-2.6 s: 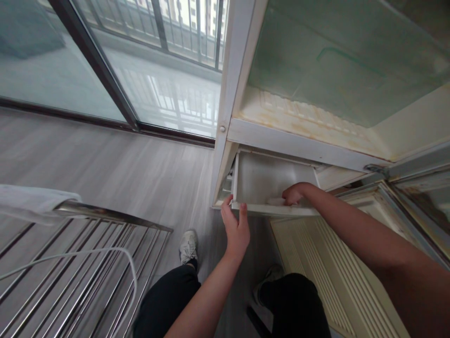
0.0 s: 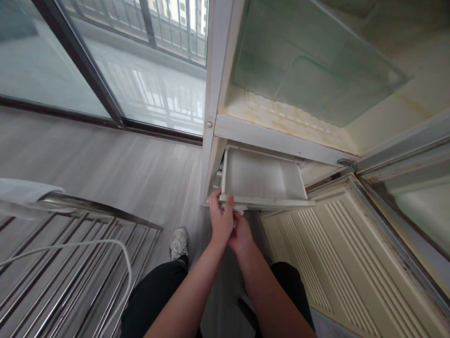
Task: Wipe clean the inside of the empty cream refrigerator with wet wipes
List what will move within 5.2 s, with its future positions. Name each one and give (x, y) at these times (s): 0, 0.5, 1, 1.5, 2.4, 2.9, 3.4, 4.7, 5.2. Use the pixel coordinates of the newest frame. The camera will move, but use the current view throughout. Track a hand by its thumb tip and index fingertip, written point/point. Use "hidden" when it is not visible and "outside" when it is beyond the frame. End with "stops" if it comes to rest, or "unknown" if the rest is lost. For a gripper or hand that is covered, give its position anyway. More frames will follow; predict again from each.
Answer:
white wet wipe: (238, 209) (289, 213) (255, 215) (246, 213) (295, 211) (303, 192) (286, 187) (293, 176) hidden
right hand: (228, 211)/(225, 207) (291, 211)/(292, 204) (259, 205)/(257, 206) (247, 204)/(243, 201) (303, 204)/(294, 201) (309, 200)/(312, 194) (295, 179)/(295, 181) (280, 191)/(282, 188) unknown

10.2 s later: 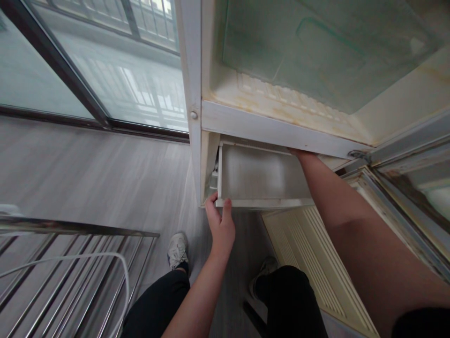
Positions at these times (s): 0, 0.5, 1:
white wet wipe: hidden (292, 166) (268, 220)
left hand: (226, 200)/(220, 196) (225, 199)/(220, 195) (226, 199)/(208, 193)

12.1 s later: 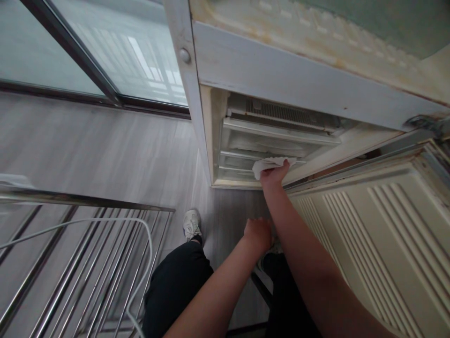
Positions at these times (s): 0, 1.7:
white wet wipe: (269, 165) (283, 213)
white plastic freezer drawer: (256, 161) (261, 180)
left hand: (272, 237)/(267, 227) (275, 241)/(271, 237)
right hand: (282, 160)/(274, 157) (296, 209)/(290, 204)

